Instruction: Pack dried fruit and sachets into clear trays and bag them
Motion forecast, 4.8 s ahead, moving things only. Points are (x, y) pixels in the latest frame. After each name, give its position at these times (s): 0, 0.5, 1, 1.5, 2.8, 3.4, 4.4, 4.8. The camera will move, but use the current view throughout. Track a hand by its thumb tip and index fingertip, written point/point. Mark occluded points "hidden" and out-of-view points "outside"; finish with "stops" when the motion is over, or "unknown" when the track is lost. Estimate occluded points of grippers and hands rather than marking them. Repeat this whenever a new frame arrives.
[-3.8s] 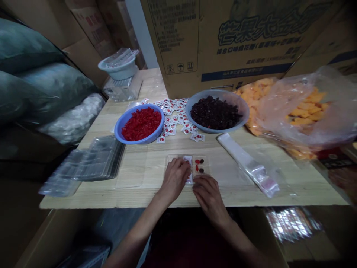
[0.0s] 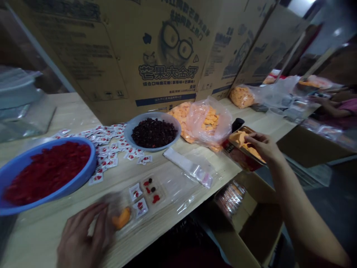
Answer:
clear compartment tray: (135, 203) (135, 203) (135, 203) (135, 203) (135, 203) (135, 203) (142, 214) (146, 220)
clear tray lid: (25, 262) (25, 262) (25, 262) (25, 262) outside (123, 211) (140, 213) (144, 220)
small white and red sachet: (136, 193) (136, 193) (136, 193) (136, 193) (136, 193) (136, 193) (142, 202) (144, 210)
small white and red sachet: (141, 208) (141, 208) (141, 208) (141, 208) (141, 208) (141, 208) (147, 221) (152, 227)
orange fruit slice: (122, 218) (122, 218) (122, 218) (122, 218) (122, 218) (122, 218) (125, 233) (132, 242)
orange fruit slice: (242, 138) (218, 144) (185, 161) (113, 208) (112, 217) (112, 217) (120, 219) (121, 231)
red dried fruit pieces: (156, 199) (156, 199) (156, 199) (156, 199) (156, 199) (156, 199) (163, 213) (169, 216)
left hand: (109, 215)/(110, 206) (121, 202)/(123, 195) (103, 203)/(110, 200) (114, 213)/(117, 206) (54, 257)/(54, 267) (98, 245)/(98, 235) (112, 224)/(111, 219) (130, 235)/(131, 222)
right hand: (244, 135)/(245, 138) (219, 141)/(220, 141) (178, 170)/(177, 169) (131, 205)/(119, 208) (136, 201)/(135, 197) (148, 185)/(151, 174) (154, 199)/(161, 177) (161, 198)/(162, 177)

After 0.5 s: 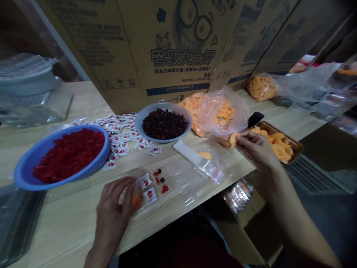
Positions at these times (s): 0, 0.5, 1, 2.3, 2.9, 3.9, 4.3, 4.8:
clear compartment tray: (147, 190) (147, 190) (147, 190) (147, 190) (147, 190) (152, 202) (155, 209) (128, 203)
clear tray lid: hidden (49, 234) (49, 234) (47, 252) (131, 200) (148, 203) (152, 209) (126, 203)
clear packaging bag: (189, 184) hidden hidden hidden hidden hidden hidden (191, 177)
small white and red sachet: (146, 182) (146, 182) (146, 182) (146, 182) (146, 182) (151, 191) (153, 199) (124, 194)
small white and red sachet: (150, 196) (150, 196) (150, 196) (150, 196) (150, 196) (156, 209) (161, 215) (137, 205)
orange fruit slice: (136, 199) (136, 199) (136, 199) (136, 199) (136, 199) (136, 217) (142, 226) (118, 228)
orange fruit slice: (233, 139) (197, 156) (125, 194) (124, 202) (124, 202) (131, 204) (132, 216) (106, 219)
red dried fruit pieces: (165, 189) (165, 189) (165, 189) (165, 189) (165, 189) (171, 203) (177, 207) (152, 191)
left hand: (132, 190)/(134, 183) (116, 189)/(122, 187) (125, 199)/(128, 192) (75, 232)/(76, 240) (112, 228)/(112, 218) (124, 208)/(122, 203) (141, 220)/(141, 208) (118, 219)/(114, 205)
right hand: (234, 136)/(235, 136) (189, 164)/(188, 163) (141, 193)/(130, 195) (146, 191)/(145, 186) (158, 176)/(161, 165) (163, 190)/(170, 169) (170, 190)/(171, 169) (176, 182)/(175, 181)

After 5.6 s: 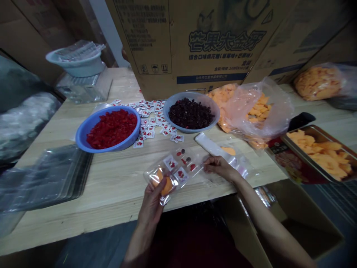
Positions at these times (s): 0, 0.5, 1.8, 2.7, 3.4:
clear compartment tray: (174, 170) (187, 186) (189, 180) (204, 171) (205, 176)
clear tray lid: (174, 169) (187, 186) (189, 179) (204, 171) (205, 175)
clear packaging bag: (215, 167) (207, 170) (207, 172) (209, 171) (205, 176)
small white and red sachet: (171, 164) (185, 180) (186, 174) (202, 163) (201, 171)
small white and red sachet: (181, 175) (194, 193) (196, 185) hidden (210, 182)
orange fruit slice: (166, 187) (177, 204) (180, 197) (193, 187) hidden
orange fruit slice: (157, 177) (169, 193) (172, 186) (191, 176) (188, 180)
red dried fruit pieces: (192, 167) (203, 186) (205, 181) hidden (219, 177)
left hand: (166, 180)/(163, 170) (181, 194)/(174, 183) (182, 187)/(180, 180) (187, 176)/(189, 169) (180, 182)/(175, 186)
right hand: (203, 166)/(205, 168) (205, 166)/(205, 169) (213, 176)/(213, 178) (198, 177)/(195, 181) (184, 198)/(182, 191)

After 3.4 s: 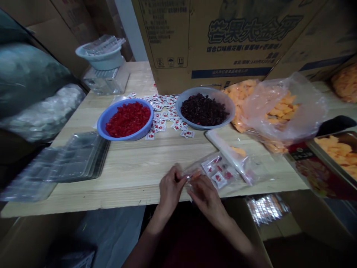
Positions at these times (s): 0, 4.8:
left hand: (187, 176)/(182, 179) outside
right hand: (191, 191)/(189, 185) (165, 191)/(166, 179)

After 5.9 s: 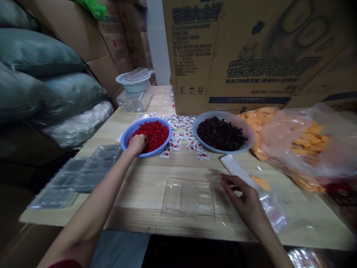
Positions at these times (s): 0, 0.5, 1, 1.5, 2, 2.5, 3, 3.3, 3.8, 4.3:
red dried fruit piece: hidden (180, 161) (199, 184) stops
dark dried fruit piece: hidden hidden (212, 173) (202, 183) stops
red dried fruit piece: hidden hidden hidden hidden (167, 148) (200, 191) stops
red dried fruit pieces: hidden hidden hidden hidden hidden hidden hidden (149, 139) (205, 205) (203, 201)
left hand: (149, 138)/(147, 141) (179, 163)/(179, 162) (180, 163)/(183, 158) (154, 146)/(153, 145) (166, 151)/(167, 149) (188, 180)/(191, 178) (154, 146)/(151, 145) (150, 137)/(151, 137) (208, 208)/(213, 208) (195, 161)/(197, 159)
right hand: (225, 182)/(222, 175) (222, 136)/(217, 135) (217, 171)/(216, 172) (228, 163)/(223, 163) (223, 141)/(222, 140) (207, 194)/(207, 195) (222, 177)/(218, 175) (229, 140)/(227, 140) (212, 192)/(209, 192) (212, 176)/(207, 170)

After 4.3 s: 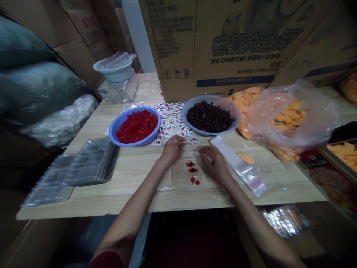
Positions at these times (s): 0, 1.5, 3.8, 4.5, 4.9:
orange fruit slice: hidden hidden (304, 117) (162, 184) (164, 184)
small white and red sachet: (183, 141) (180, 166) stops
left hand: (185, 146)/(187, 144) (179, 174)/(183, 169) unknown
right hand: (201, 157)/(196, 153) (187, 188)/(180, 188) (297, 115)/(293, 120) (167, 183)/(167, 179) (183, 179)/(180, 173)

